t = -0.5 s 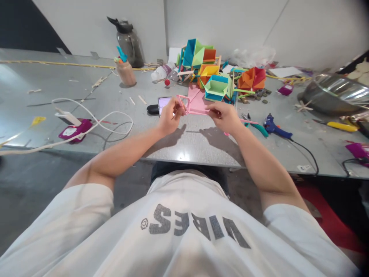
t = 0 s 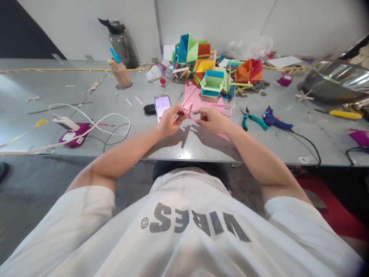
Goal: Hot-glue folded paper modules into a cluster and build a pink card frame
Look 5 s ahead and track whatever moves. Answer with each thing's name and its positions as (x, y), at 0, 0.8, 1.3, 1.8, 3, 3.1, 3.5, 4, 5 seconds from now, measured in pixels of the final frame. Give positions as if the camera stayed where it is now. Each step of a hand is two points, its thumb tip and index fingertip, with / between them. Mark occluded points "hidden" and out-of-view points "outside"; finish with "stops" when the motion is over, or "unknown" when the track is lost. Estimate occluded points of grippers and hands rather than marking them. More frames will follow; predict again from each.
pink card triangle: (187, 110) (189, 122) (189, 118) (161, 87) (165, 89) (163, 87) (153, 78) (142, 69) (147, 74)
pink card triangle: (222, 107) (222, 107) (218, 109) (244, 81) (220, 96) (224, 103) (234, 86) (228, 73) (194, 85)
long pink card strip: (210, 127) (214, 132) (217, 130) (203, 96) (206, 101) (205, 100) (211, 82) (219, 64) (217, 69)
left hand: (187, 115)/(185, 116) (188, 131)/(188, 131) (187, 129)/(187, 129) (169, 102)/(167, 99) (176, 103)/(169, 100) (176, 101)/(169, 98) (170, 93)/(163, 91) (164, 86)/(151, 84) (168, 85)/(158, 87)
right hand: (194, 121)/(191, 116) (200, 131)/(200, 131) (227, 115)/(226, 114) (238, 94)/(241, 94) (229, 88)/(232, 92) (242, 77)/(239, 86) (230, 88)/(233, 95) (181, 109)/(178, 109) (177, 103)/(175, 105)

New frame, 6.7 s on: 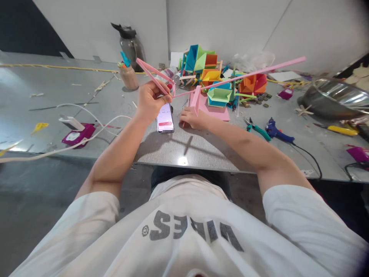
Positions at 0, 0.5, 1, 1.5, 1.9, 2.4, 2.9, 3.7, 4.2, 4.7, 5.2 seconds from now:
pink card triangle: (157, 78) (168, 94) (182, 142) (179, 142) (175, 142) (172, 143) (169, 144) (166, 145) (170, 149) (176, 142) (171, 144)
pink card triangle: (196, 99) (203, 118) (209, 150) (207, 142) (204, 140) (235, 128) (229, 127) (229, 135) (230, 150) (233, 146) (232, 146)
long pink card strip: (238, 78) (230, 106) (212, 148) (204, 146) (207, 143) (208, 144) (203, 146) (201, 150) (201, 157) stops
long pink card strip: (188, 104) (250, 139) (238, 133) (205, 137) (218, 138) (219, 140) (214, 146) (208, 146) (208, 152) (209, 152) (205, 152)
left hand: (178, 97)/(166, 93) (182, 115)/(175, 109) (182, 148)/(185, 149) (178, 152)/(180, 151) (178, 152)/(178, 148) (175, 152)/(177, 151) (173, 155)/(174, 152) (168, 154)/(170, 154) stops
right hand: (184, 122)/(181, 124) (228, 155)/(211, 155) (188, 136)/(185, 137) (213, 127)/(213, 129) (213, 142)/(210, 145) (240, 132)/(245, 136) (230, 140)/(234, 136) (233, 144)/(234, 143) (234, 158)/(230, 157) (231, 156)/(229, 158) (234, 157)/(229, 160)

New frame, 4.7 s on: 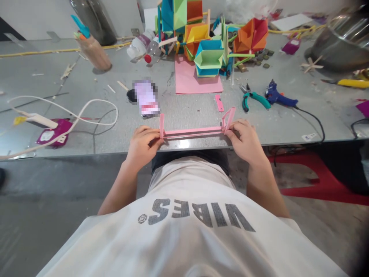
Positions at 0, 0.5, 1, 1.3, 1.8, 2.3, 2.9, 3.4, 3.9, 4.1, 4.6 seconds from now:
pink card triangle: (162, 125) (157, 128) (159, 128) (159, 128) (168, 126) (159, 126) (157, 126) (156, 132) stops
pink card triangle: (228, 120) (227, 121) (228, 119) (230, 121) (229, 118) (229, 119) (226, 120) (218, 121) (210, 125) stops
long pink card strip: (194, 136) (191, 137) (192, 136) (192, 136) (192, 134) (192, 132) (190, 133) (176, 133) (172, 133) stops
long pink card strip: (193, 130) (191, 131) (192, 129) (191, 129) (190, 124) (191, 124) (190, 124) (179, 126) (173, 128) stops
left hand: (162, 138)/(163, 141) (161, 139)/(161, 142) (161, 139)/(162, 142) (161, 139)/(163, 141) (160, 136)/(162, 136) (161, 137)/(160, 140) (159, 137)/(159, 138) (208, 147)/(212, 136) (202, 149)/(207, 134) (206, 146)/(208, 135) (204, 148)/(205, 136)
right hand: (226, 132)/(224, 134) (229, 133)/(224, 136) (228, 132)/(225, 132) (227, 131)/(223, 128) (226, 131)/(221, 127) (225, 132)/(221, 129) (224, 132)/(219, 132) (217, 135)/(211, 135) (212, 137)/(208, 136) (209, 138)/(208, 134) (210, 136)/(212, 140)

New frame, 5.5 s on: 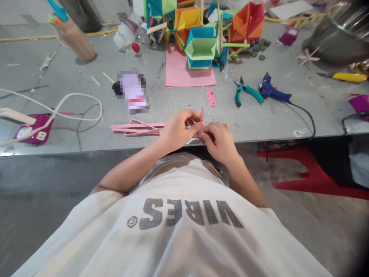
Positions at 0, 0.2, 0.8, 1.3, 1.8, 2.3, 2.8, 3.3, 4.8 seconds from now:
pink card triangle: (201, 121) (201, 122) (194, 130) (190, 132) stops
blue hot glue gun: (273, 90) (273, 90) (282, 88) (224, 150) (214, 148) (215, 149) (218, 146) (215, 141) (264, 125)
left hand: (201, 125)/(200, 126) (201, 124)/(199, 125) (190, 132)/(190, 136) (186, 136)/(186, 139) (186, 136)/(186, 140) (186, 136)/(185, 139) (187, 137)/(184, 139) (187, 136)/(185, 139) (190, 136)/(187, 138)
right hand: (201, 134)/(200, 137) (232, 117)/(230, 113) (273, 98)/(282, 103) (221, 162)/(220, 158) (209, 154)/(216, 157) (208, 155)/(218, 158) (211, 154)/(213, 150) (207, 150)/(220, 148) (245, 135)/(257, 129)

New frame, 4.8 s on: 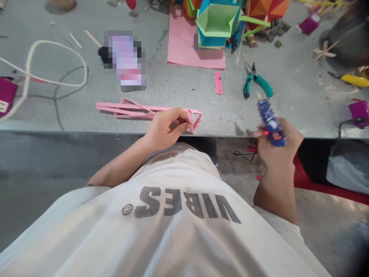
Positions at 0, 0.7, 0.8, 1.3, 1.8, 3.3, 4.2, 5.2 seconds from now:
pink card triangle: (194, 120) (212, 116) (214, 114) (218, 108) (215, 110) stops
long pink card strip: (143, 115) (143, 115) (143, 115) (143, 115) (146, 115) (153, 117) stops
blue hot glue gun: (271, 122) (285, 101) stops
left hand: (192, 125)/(187, 127) (211, 120)/(209, 120) (214, 119)/(214, 120) (217, 115)/(217, 117) (178, 124)/(185, 127) (194, 129)/(197, 127) (189, 112)/(195, 112) (192, 109)/(197, 113)
right hand: (248, 129)/(261, 125) (238, 124)/(237, 118) (217, 128)/(216, 125) (213, 118)/(213, 124) (211, 118)/(213, 124) (205, 118)/(211, 124) (205, 119)/(213, 125) (209, 118)/(214, 124)

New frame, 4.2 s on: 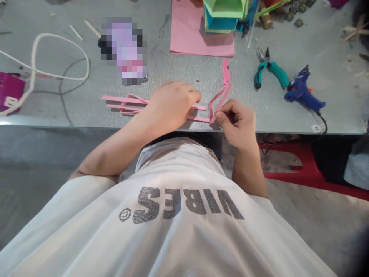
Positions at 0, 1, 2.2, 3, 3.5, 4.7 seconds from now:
long pink card strip: (157, 115) (156, 113) (157, 116) (156, 116) (158, 117) (168, 117)
long pink card strip: (153, 103) (157, 103) (160, 106) (159, 106) (160, 106) (166, 105)
left hand: (193, 106)/(199, 106) (196, 103)/(202, 107) (201, 113)/(205, 112) (203, 116)/(205, 112) (207, 115)/(207, 113) (177, 120)/(182, 113)
right hand: (210, 114)/(219, 120) (215, 113)/(220, 119) (209, 113)/(216, 120) (209, 125)/(212, 125) (209, 125)/(213, 128) (205, 123)/(211, 127)

